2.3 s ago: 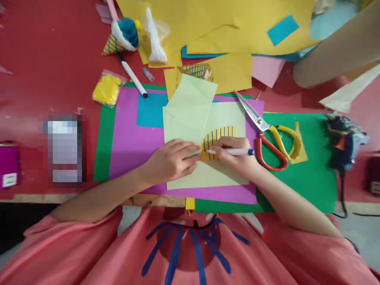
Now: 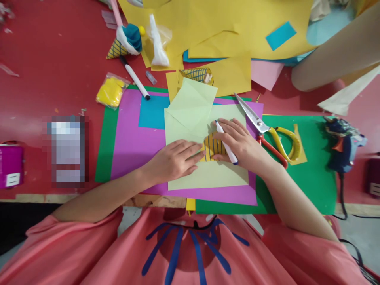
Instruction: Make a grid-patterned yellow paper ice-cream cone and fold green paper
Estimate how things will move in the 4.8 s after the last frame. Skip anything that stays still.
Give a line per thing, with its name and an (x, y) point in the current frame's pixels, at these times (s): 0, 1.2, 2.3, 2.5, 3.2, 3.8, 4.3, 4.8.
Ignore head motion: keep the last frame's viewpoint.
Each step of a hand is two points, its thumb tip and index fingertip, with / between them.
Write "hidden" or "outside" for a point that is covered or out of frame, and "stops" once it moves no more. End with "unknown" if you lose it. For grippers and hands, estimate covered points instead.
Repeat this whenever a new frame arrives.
white marker with blue end: (226, 142) (243, 138) (230, 152) (230, 152) (230, 157) (231, 157) (265, 138) (263, 127)
yellow paper cutout with blue lines: (216, 146) (221, 143) (221, 139) (221, 139) (220, 139) (220, 139) (222, 143) (222, 142)
left hand: (195, 164)/(205, 153) (196, 165)/(204, 156) (195, 166)/(201, 159) stops
right hand: (213, 156)/(211, 138) (225, 134)/(225, 127) (213, 146)/(210, 147) (212, 147)/(211, 150) (210, 154)/(217, 161) (210, 155)/(216, 162) (245, 124)/(238, 120) (243, 124)/(255, 100)

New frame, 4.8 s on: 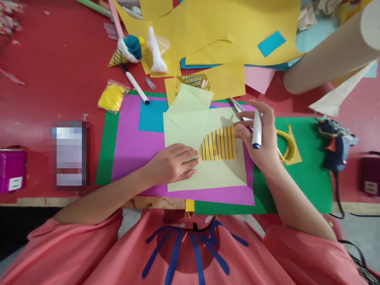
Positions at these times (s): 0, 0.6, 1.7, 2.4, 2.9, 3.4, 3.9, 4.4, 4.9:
white marker with blue end: (257, 129) (254, 135) (249, 137) (242, 140) (245, 136) (238, 141) (236, 141) (237, 144) (238, 146)
yellow paper cutout with blue lines: (218, 144) (219, 143) (200, 149) (200, 151) (204, 153) stops
left hand: (193, 168)/(198, 162) (194, 168)/(199, 163) (187, 150)/(193, 142) (190, 157)/(192, 151) (194, 159)/(204, 150) (197, 159)/(207, 151) stops
right hand: (238, 126)/(248, 104) (231, 138)/(245, 122) (232, 130)/(235, 123) (225, 136)/(226, 123) (237, 125)/(226, 128) (219, 135)/(221, 139) (217, 137)/(221, 140) (218, 139)/(223, 146) (217, 142)/(225, 150)

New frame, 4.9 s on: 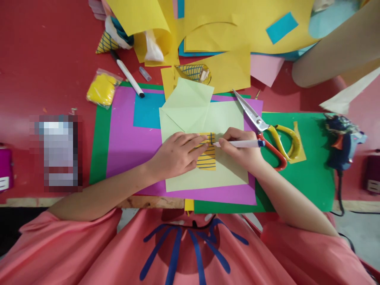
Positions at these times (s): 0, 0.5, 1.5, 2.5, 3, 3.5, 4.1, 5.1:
white marker with blue end: (240, 144) (239, 145) (231, 153) (245, 140) (237, 142) (234, 141) (236, 145) (237, 149)
right hand: (219, 140)/(226, 148) (219, 142)/(229, 152) (215, 155)/(230, 160) (225, 134)/(223, 140) (218, 138)/(219, 138) (217, 138)/(218, 138) (217, 141)/(219, 144) (217, 146)/(228, 153)

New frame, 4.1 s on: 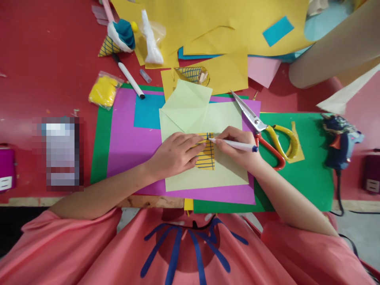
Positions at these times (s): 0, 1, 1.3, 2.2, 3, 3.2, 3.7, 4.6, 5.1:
white marker with blue end: (234, 144) (236, 148) (235, 149) (230, 156) (229, 157) (241, 145) (241, 135) (232, 140) (233, 142)
left hand: (196, 155)/(205, 146) (196, 155)/(205, 146) (196, 156)/(205, 146) (197, 156)/(206, 146) (198, 161)/(205, 147) (200, 171)/(206, 146) (199, 162)/(205, 141) stops
right hand: (215, 141)/(218, 144) (216, 146)/(226, 153) (216, 147)/(226, 155) (213, 157)/(228, 163) (211, 160)/(224, 167) (218, 145)/(224, 155) (227, 131)/(220, 121) (217, 136)/(214, 134) (217, 138)/(217, 140)

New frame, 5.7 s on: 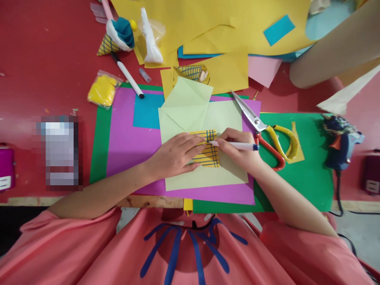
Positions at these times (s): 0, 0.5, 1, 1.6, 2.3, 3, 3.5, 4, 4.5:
white marker with blue end: (235, 145) (236, 146) (235, 149) (232, 154) (242, 134) (230, 138) (230, 138) (232, 141) (234, 144)
left hand: (198, 162)/(206, 147) (198, 162)/(206, 147) (198, 163)/(206, 147) (198, 162)/(206, 147) (198, 161)/(211, 147) (195, 154)/(199, 150) stops
right hand: (217, 140)/(221, 148) (216, 143)/(224, 151) (218, 149)/(227, 158) (215, 157)/(228, 164) (234, 127)/(221, 121) (214, 134)/(210, 134) (214, 133)/(210, 135) (214, 138)/(213, 142) (214, 143)/(216, 150)

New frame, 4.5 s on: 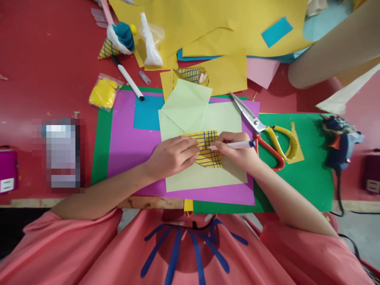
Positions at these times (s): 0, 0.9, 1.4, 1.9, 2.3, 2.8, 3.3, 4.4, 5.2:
white marker with blue end: (233, 145) (231, 154) (231, 155) (239, 134) (221, 136) (249, 139) (235, 134) (237, 137) (237, 142)
yellow paper cutout with blue lines: (206, 149) (205, 147) (204, 148) (206, 149) (210, 148) (214, 144) stops
right hand: (213, 144)/(216, 151) (214, 158)/(225, 165) (212, 160)/(226, 166) (224, 132)/(221, 121) (225, 136)/(220, 123) (240, 128)/(227, 126) (219, 125)/(215, 132) (220, 131)/(220, 141) (221, 141)/(222, 151)

